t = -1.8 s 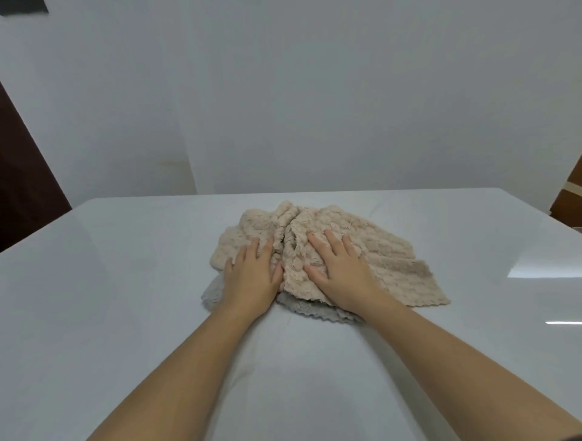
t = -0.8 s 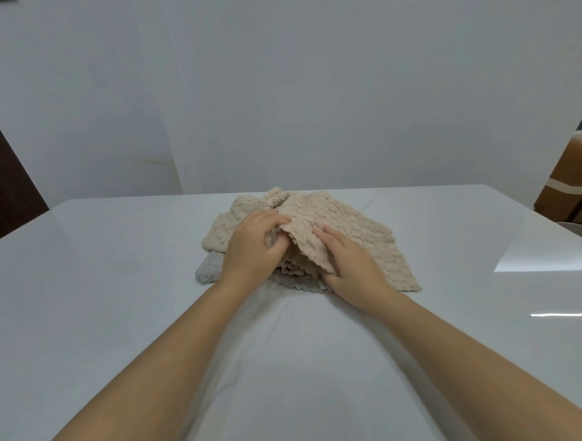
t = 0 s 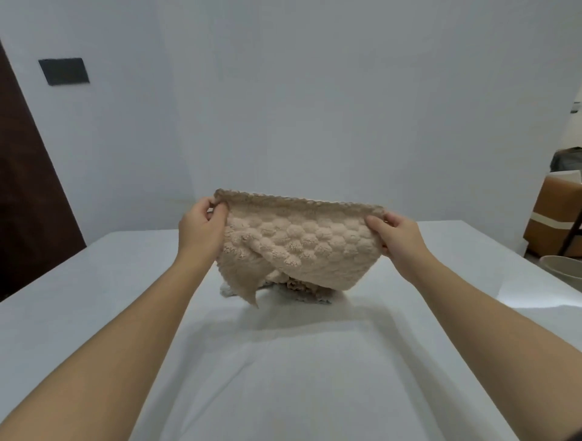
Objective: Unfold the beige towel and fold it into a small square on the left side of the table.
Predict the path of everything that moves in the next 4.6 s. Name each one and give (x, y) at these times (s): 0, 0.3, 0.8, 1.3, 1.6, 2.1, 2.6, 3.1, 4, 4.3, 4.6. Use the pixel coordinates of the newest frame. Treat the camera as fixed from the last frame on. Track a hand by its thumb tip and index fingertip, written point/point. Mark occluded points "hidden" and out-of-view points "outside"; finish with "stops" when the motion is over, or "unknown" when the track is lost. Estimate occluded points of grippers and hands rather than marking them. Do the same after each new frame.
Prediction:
beige textured towel: (298, 241) (297, 279) (298, 381) (298, 389) stops
left hand: (222, 202)/(227, 214) (203, 197)/(211, 206) (222, 309)/(223, 323) (282, 316)/(279, 294) (286, 327)/(281, 302) (294, 325)/(290, 298) (258, 347)/(249, 312) (267, 395)/(260, 345) (268, 392)/(259, 347) (282, 390)/(265, 346) (280, 423)/(267, 365)
right hand: (366, 219)/(363, 220) (374, 198)/(368, 202) (358, 303)/(364, 313) (303, 318)/(306, 294) (301, 327)/(307, 303) (307, 327)/(315, 303) (308, 327)/(316, 303) (310, 326)/(316, 303) (290, 402)/(301, 355) (326, 399)/(335, 355) (330, 414)/(335, 357)

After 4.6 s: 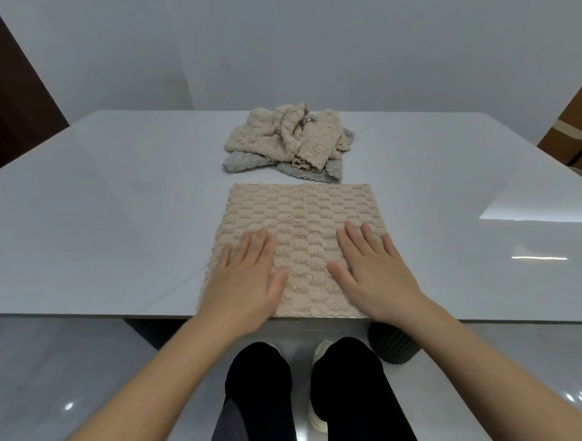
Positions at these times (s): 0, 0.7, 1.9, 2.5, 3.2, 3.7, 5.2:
beige textured towel: (304, 244) (304, 244) (303, 209) (299, 204) stops
left hand: (286, 265)/(273, 226) (243, 312)/(251, 267) (240, 181)/(235, 194) (239, 177)/(239, 181) (317, 188)/(315, 160) (287, 201)/(281, 179) (249, 202)/(241, 181)
right hand: (331, 260)/(339, 223) (358, 330)/(342, 265) (362, 186)/(360, 191) (358, 178)/(355, 180) (357, 182)/(358, 169) (357, 182)/(362, 177) (311, 202)/(321, 182)

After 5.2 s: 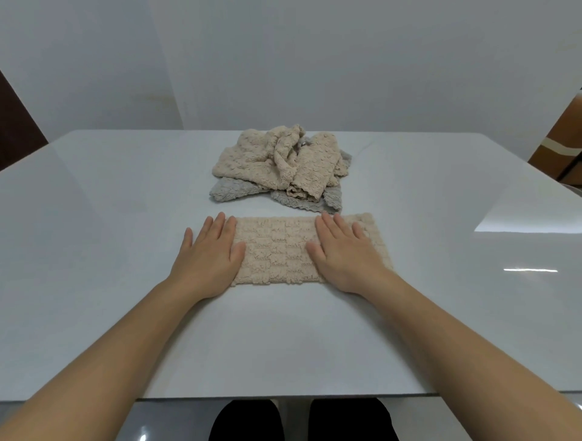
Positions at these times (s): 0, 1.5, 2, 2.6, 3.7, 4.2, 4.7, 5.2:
beige textured towel: (286, 250) (286, 250) (286, 250) (296, 246) (289, 248) (333, 240) (339, 244) (324, 247)
left hand: (239, 239)/(230, 213) (224, 224)/(225, 199) (248, 213)/(244, 201) (249, 213)/(235, 233) (248, 183)/(249, 195) (317, 221)/(316, 195) (337, 233)/(324, 204) (304, 209)/(306, 198)
right hand: (309, 239)/(319, 213) (318, 222)/(328, 195) (279, 241)/(291, 212) (281, 240)/(291, 212) (308, 203)/(300, 204) (338, 213)/(319, 219) (353, 218)/(343, 205) (339, 227)/(332, 220)

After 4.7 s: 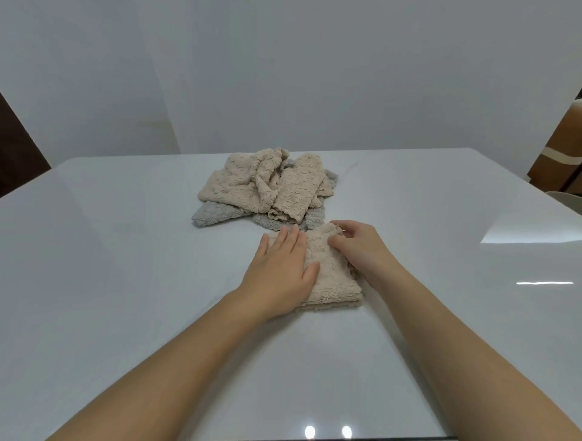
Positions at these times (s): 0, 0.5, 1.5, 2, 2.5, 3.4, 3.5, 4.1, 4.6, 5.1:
beige textured towel: (316, 268) (303, 271) (311, 290) (314, 291) (313, 291) (315, 292) (313, 292) (308, 290) (273, 299) (262, 293)
left hand: (314, 258)/(302, 227) (281, 233)/(285, 221) (279, 271)/(268, 269) (285, 277)/(272, 275) (272, 289)/(266, 283) (282, 275)/(275, 274) (282, 280)/(275, 277) (272, 287)/(259, 287) (234, 308)/(226, 314) (219, 254)/(224, 233)
right hand: (331, 241)/(321, 228) (317, 250)/(312, 242) (301, 251)/(315, 226) (300, 252)/(314, 228) (299, 252)/(314, 228) (299, 252)/(312, 228) (299, 252)/(312, 229) (298, 254)/(312, 230) (253, 264)/(261, 235) (277, 228)/(278, 202)

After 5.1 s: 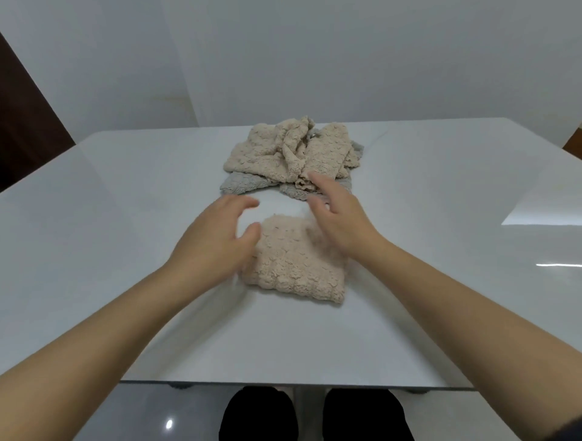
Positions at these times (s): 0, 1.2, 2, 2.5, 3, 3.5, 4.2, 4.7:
beige textured towel: (296, 256) (308, 256) (311, 261) (299, 259) stops
left hand: (255, 218)/(259, 198) (307, 232)/(311, 212) (317, 244)/(312, 215) (286, 219)/(286, 191) (291, 245)/(290, 217) (291, 245)/(290, 217) (302, 249)/(277, 214) (254, 255)/(226, 230)
right hand: (310, 194)/(309, 169) (315, 264)/(315, 266) (346, 290)/(332, 279) (307, 233)/(319, 197) (306, 256)/(325, 223) (306, 256)/(325, 224) (311, 237)/(298, 210) (318, 230)/(310, 202)

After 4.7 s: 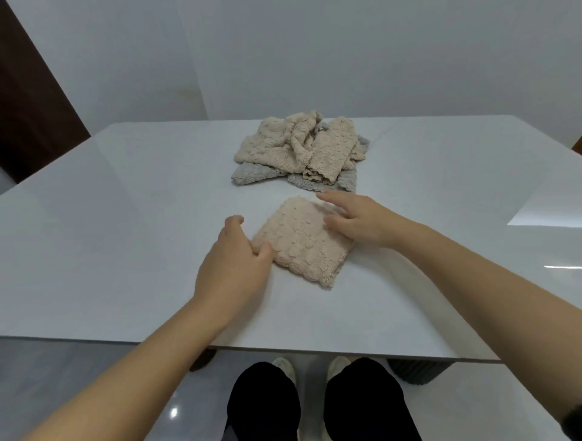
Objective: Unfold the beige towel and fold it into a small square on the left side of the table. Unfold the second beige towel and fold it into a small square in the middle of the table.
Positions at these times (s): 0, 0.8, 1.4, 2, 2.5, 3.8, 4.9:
beige textured towel: (304, 240) (273, 219) (176, 208) (110, 187) (82, 175) (74, 173) (74, 173)
left hand: (264, 236)/(238, 214) (243, 187)/(221, 167) (151, 187)/(134, 179) (87, 168)/(85, 165) (63, 158)/(69, 159) (153, 154)/(148, 134) (251, 120)/(262, 120)
right hand: (323, 217)/(317, 190) (285, 200)/(295, 201) (202, 194)/(216, 180) (133, 174)/(141, 162) (108, 165)/(116, 156) (180, 173)/(185, 149) (305, 172)/(316, 137)

